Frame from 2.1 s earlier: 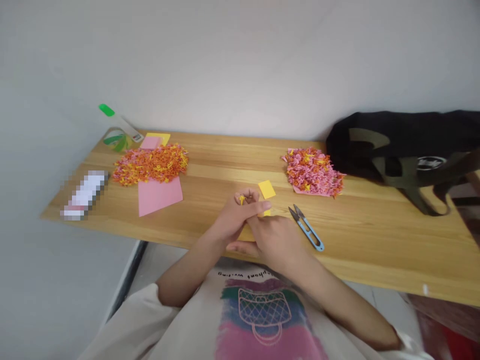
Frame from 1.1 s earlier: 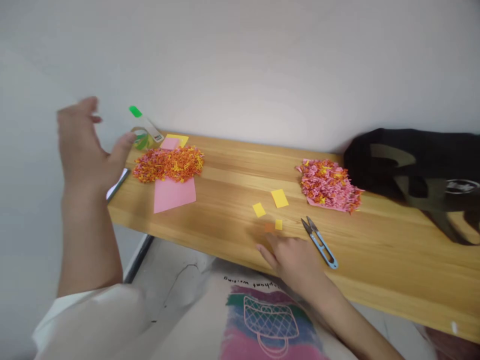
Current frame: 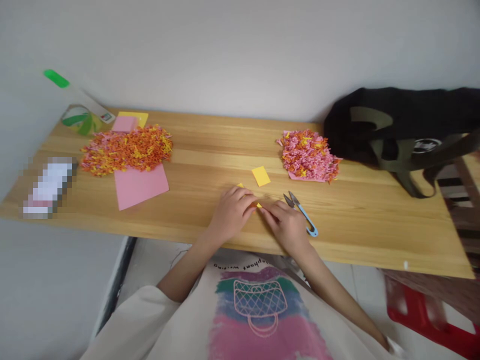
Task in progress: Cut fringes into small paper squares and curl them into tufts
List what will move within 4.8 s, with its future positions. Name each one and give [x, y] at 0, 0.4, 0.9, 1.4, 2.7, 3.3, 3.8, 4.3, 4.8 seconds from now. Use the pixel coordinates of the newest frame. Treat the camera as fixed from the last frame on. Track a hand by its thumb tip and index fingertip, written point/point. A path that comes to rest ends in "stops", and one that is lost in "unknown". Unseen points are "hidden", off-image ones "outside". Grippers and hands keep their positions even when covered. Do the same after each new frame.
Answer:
blue thread snips: [302, 213] [302, 213] [302, 213] [297, 204] [273, 226] [273, 222] [275, 221] [274, 222] [271, 224]
small yellow paper square: [259, 205] [266, 206] [281, 204] [266, 215] [263, 199] stops
tiny orange paper scrap: [262, 206] [263, 206] [253, 198] [242, 189] stops
left hand: [254, 205]/[257, 202] [261, 207]/[261, 209] [261, 204]/[263, 198] [261, 215]/[259, 219] [265, 196]/[259, 205] stops
right hand: [262, 209]/[259, 207] [269, 209]/[263, 211] [286, 200]/[283, 214] [287, 209]/[283, 210] [279, 222]/[266, 222] [278, 220]/[267, 227] stops

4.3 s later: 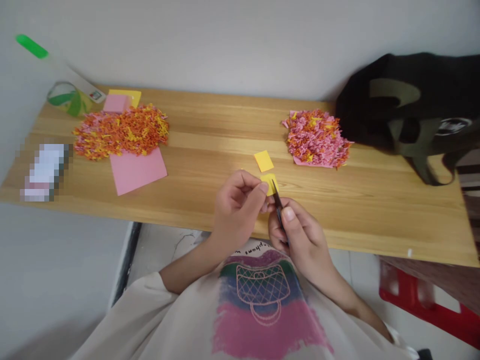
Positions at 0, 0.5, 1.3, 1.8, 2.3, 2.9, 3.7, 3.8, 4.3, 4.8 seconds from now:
blue thread snips: [279, 208] [277, 210] [277, 207] [277, 208] [278, 209] [276, 213] [293, 204] [302, 201] [301, 197] [316, 200]
small yellow paper square: [269, 184] [268, 183] [270, 184] [271, 183] [269, 183] [269, 181] [256, 175] [255, 176] [273, 189] [282, 199]
left hand: [273, 181]/[262, 193] [271, 180]/[261, 191] [271, 182]/[263, 195] [267, 185]/[264, 199] [265, 185]/[262, 201] [264, 184]/[263, 199] [254, 176]/[249, 187] [252, 177]/[248, 187] [271, 197]/[267, 210] [276, 194]/[272, 211]
right hand: [283, 205]/[270, 216] [280, 207]/[270, 217] [280, 204]/[268, 214] [283, 207]/[268, 216] [282, 206]/[268, 218] [280, 210]/[267, 220] [285, 207]/[290, 205] [292, 205]/[300, 203] [279, 202]/[275, 196] [285, 194]/[288, 200]

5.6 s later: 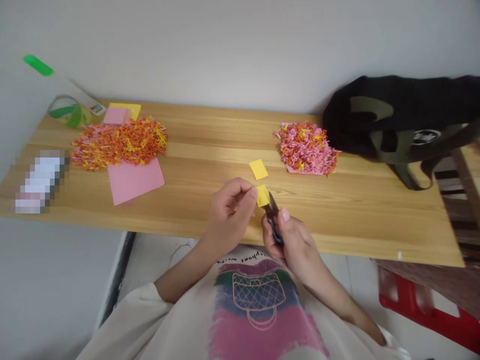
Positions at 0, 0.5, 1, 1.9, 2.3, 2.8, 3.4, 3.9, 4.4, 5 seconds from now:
blue thread snips: [274, 219] [272, 217] [288, 201] [304, 216] stops
small yellow paper square: [262, 196] [263, 198] [242, 178] [322, 184] [330, 181] [318, 176] [322, 157] [323, 132] [315, 169] [309, 171]
left hand: [255, 187]/[254, 201] [256, 191]/[255, 208] [244, 173]/[238, 182] [319, 228]/[308, 217] [358, 225]/[309, 212] [346, 207]/[300, 204] [335, 194]/[308, 198] [307, 140]/[302, 168] [339, 208]/[297, 212] [359, 212]/[271, 209]
right hand: [280, 208]/[269, 242] [275, 207]/[271, 240] [282, 204]/[285, 202] [329, 153]/[322, 180] [331, 152]/[335, 180] [328, 151]/[330, 174] [342, 140]/[340, 162] [325, 141]/[325, 136] [316, 143]/[324, 171] [314, 148]/[322, 174]

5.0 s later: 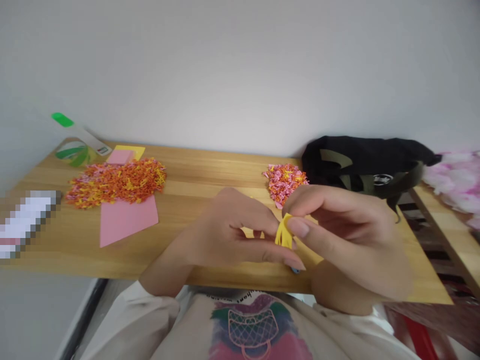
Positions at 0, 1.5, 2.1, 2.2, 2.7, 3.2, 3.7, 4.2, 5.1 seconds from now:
small yellow paper square: [284, 232] [282, 226] [278, 224] [278, 224] [275, 223] [273, 218] [276, 219] [276, 220] [280, 222]
left hand: [319, 268]/[260, 260] [303, 241]/[257, 242] [306, 236]/[255, 240] [305, 237]/[254, 241] [301, 236]/[252, 243] [298, 227]/[261, 242] [295, 236]/[267, 245] [293, 234]/[279, 241] [294, 240]/[283, 245]
right hand: [285, 219]/[292, 236] [273, 224]/[284, 234] [268, 233]/[288, 230] [269, 228]/[289, 227] [275, 215]/[285, 222] [283, 218]/[283, 222] [282, 212]/[287, 222] [280, 213]/[286, 224] [286, 213]/[290, 219]

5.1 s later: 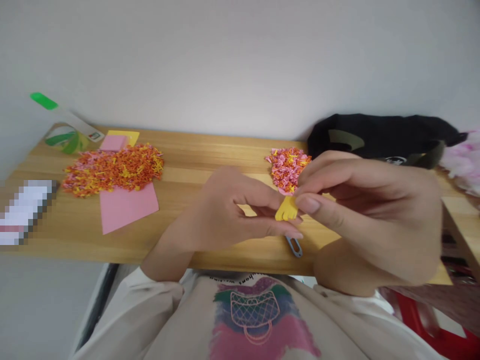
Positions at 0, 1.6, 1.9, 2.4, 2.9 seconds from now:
small yellow paper square: [287, 209] [285, 203] [286, 204] [307, 193] [298, 202]
left hand: [302, 228]/[289, 233] [312, 220]/[279, 231] [318, 235]/[279, 236] [310, 229]/[345, 231] [300, 235]/[321, 245]
right hand: [297, 198]/[301, 206] [293, 192]/[301, 203] [295, 190]/[303, 202] [315, 182]/[318, 198] [305, 189]/[315, 210]

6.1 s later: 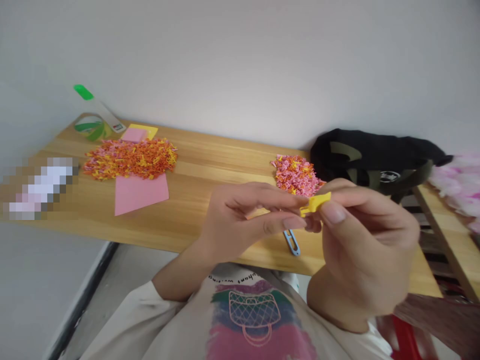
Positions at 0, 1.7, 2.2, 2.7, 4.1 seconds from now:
small yellow paper square: [316, 204] [316, 196] [321, 216] [312, 216] [317, 203]
left hand: [317, 226]/[316, 211] [300, 204]/[315, 200] [313, 230]/[327, 218] [329, 251]/[325, 220] [314, 210]/[312, 212]

